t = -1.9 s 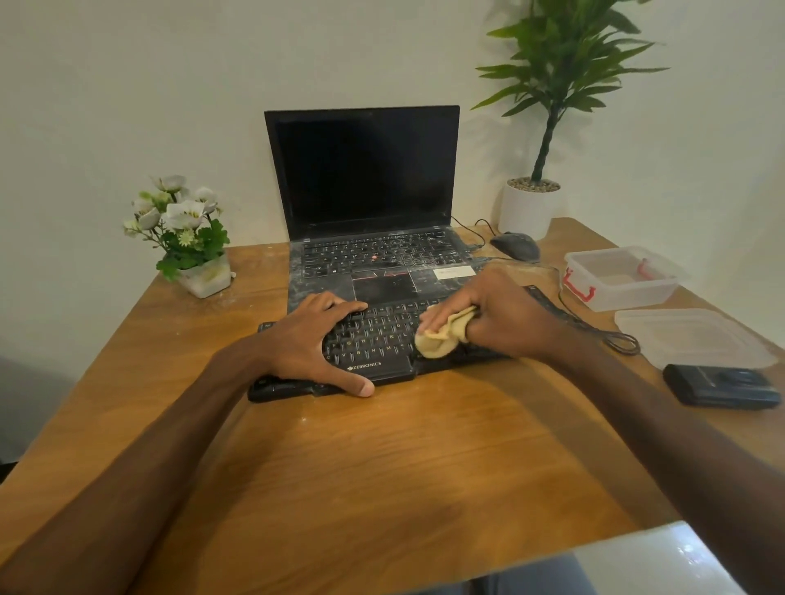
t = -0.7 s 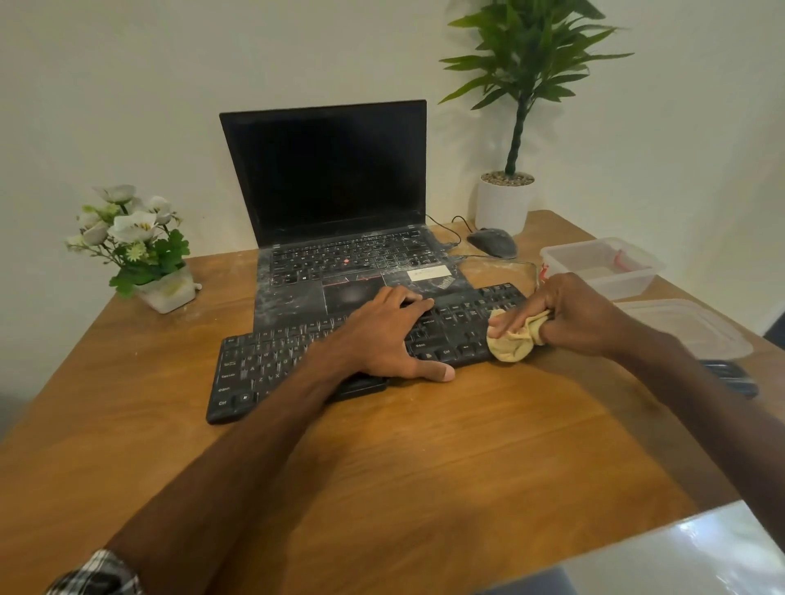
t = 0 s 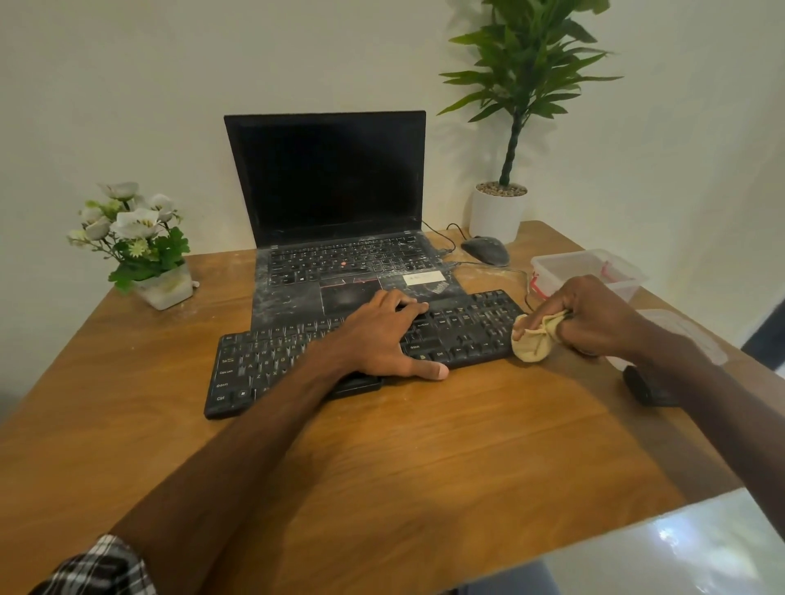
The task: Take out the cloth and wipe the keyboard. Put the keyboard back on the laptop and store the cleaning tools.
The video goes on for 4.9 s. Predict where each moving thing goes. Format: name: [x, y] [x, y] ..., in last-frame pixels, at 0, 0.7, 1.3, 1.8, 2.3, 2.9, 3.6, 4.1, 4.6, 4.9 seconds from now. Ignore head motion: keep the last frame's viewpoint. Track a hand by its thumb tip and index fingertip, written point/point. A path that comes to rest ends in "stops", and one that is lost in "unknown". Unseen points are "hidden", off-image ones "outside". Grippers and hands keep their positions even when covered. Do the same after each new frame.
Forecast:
black external keyboard: [368, 342] [371, 345] [372, 344] [369, 345] [368, 346] [398, 342] [376, 324] [353, 249] [342, 245] [343, 252]
yellow cloth: [535, 339] [531, 333] [526, 321] [534, 352] [559, 373] [559, 383] stops
left hand: [443, 372]/[425, 300] [443, 373]/[426, 301] [444, 372]/[426, 300] [445, 373]/[427, 300] [454, 374]/[426, 300] [318, 325]/[255, 323] [266, 329]/[226, 353] [286, 254]/[232, 262] [301, 277]/[226, 249] [364, 299]/[339, 264]
right hand: [561, 330]/[520, 327] [551, 340]/[519, 317] [543, 340]/[520, 319] [543, 376]/[527, 363] [582, 391]/[566, 358] [500, 318]/[519, 314] [488, 298]/[506, 295] [456, 236]/[461, 233] [433, 239]/[438, 233] [492, 268]/[486, 263]

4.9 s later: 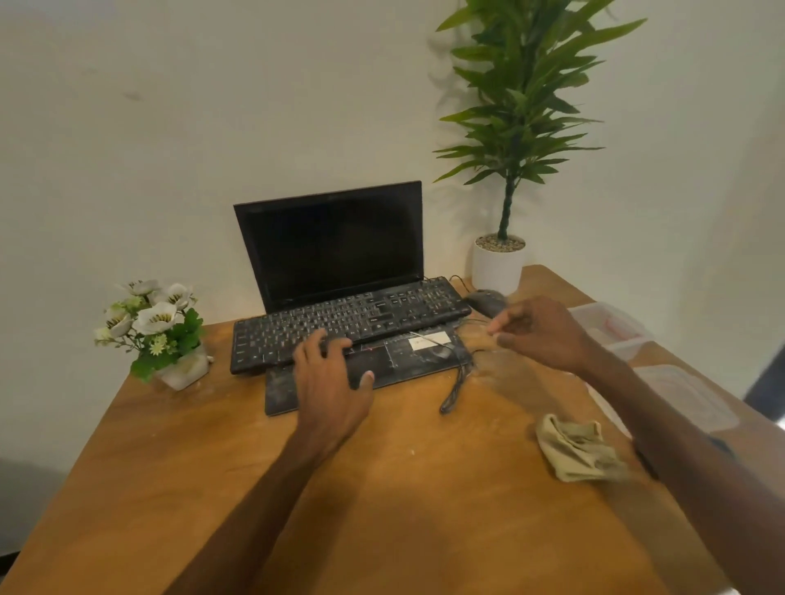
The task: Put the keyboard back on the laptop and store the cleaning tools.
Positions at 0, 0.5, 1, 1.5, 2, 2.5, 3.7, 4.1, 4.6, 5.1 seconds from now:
yellow cloth: [577, 449] [574, 452] [559, 393] [627, 291] [575, 344] [589, 345] [557, 353] stops
clear plastic box with red latches: [607, 331] [607, 331] [607, 331] [595, 341] [581, 350] [580, 351] [590, 356] [597, 353] stops
clear plastic lid: [678, 397] [678, 397] [678, 397] [678, 397] [678, 397] [678, 397] [678, 397] [678, 397] [679, 399] [611, 296]
black rectangular case: [708, 462] [708, 462] [708, 462] [708, 462] [708, 462] [708, 462] [578, 346] [597, 347] stops
left hand: [374, 373]/[348, 339] [535, 427]/[530, 423] [542, 392]/[541, 390] [594, 367]/[577, 320] [573, 369]/[562, 356] [572, 369]/[564, 347] [569, 385]/[541, 332] [546, 381]/[532, 366] [600, 401]/[593, 396] [546, 302]/[542, 305]
right hand: [497, 339]/[490, 335] [557, 429]/[559, 427] [557, 370]/[561, 365] [640, 279]/[639, 270] [591, 342]/[600, 336] [608, 348]/[612, 336] [582, 360]/[569, 331] [665, 354]/[661, 338] [718, 383]/[728, 369] [686, 300]/[669, 293]

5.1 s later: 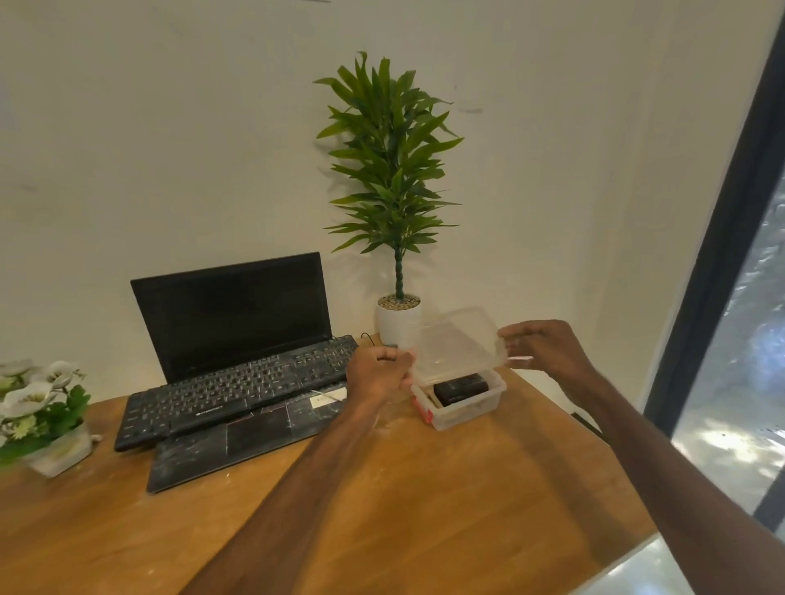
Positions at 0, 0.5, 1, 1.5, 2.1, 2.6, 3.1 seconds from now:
clear plastic box with red latches: [459, 396] [459, 398] [471, 428] [472, 426] [468, 422] [451, 349] [438, 350]
clear plastic lid: [454, 346] [454, 376] [470, 406] [471, 406] [468, 405] [450, 335] [437, 339]
black rectangular case: [460, 389] [460, 389] [471, 413] [474, 412] [469, 411] [451, 340] [440, 343]
left hand: [409, 354]/[407, 357] [425, 383]/[415, 388] [428, 420]/[416, 421] [425, 417]/[417, 426] [433, 420]/[425, 439] [419, 356]/[412, 344] [409, 375]/[408, 360]
right hand: [513, 345]/[502, 340] [490, 366]/[500, 371] [517, 418]/[526, 420] [522, 411]/[527, 412] [516, 405]/[518, 409] [483, 346]/[492, 343] [474, 371]/[480, 392]

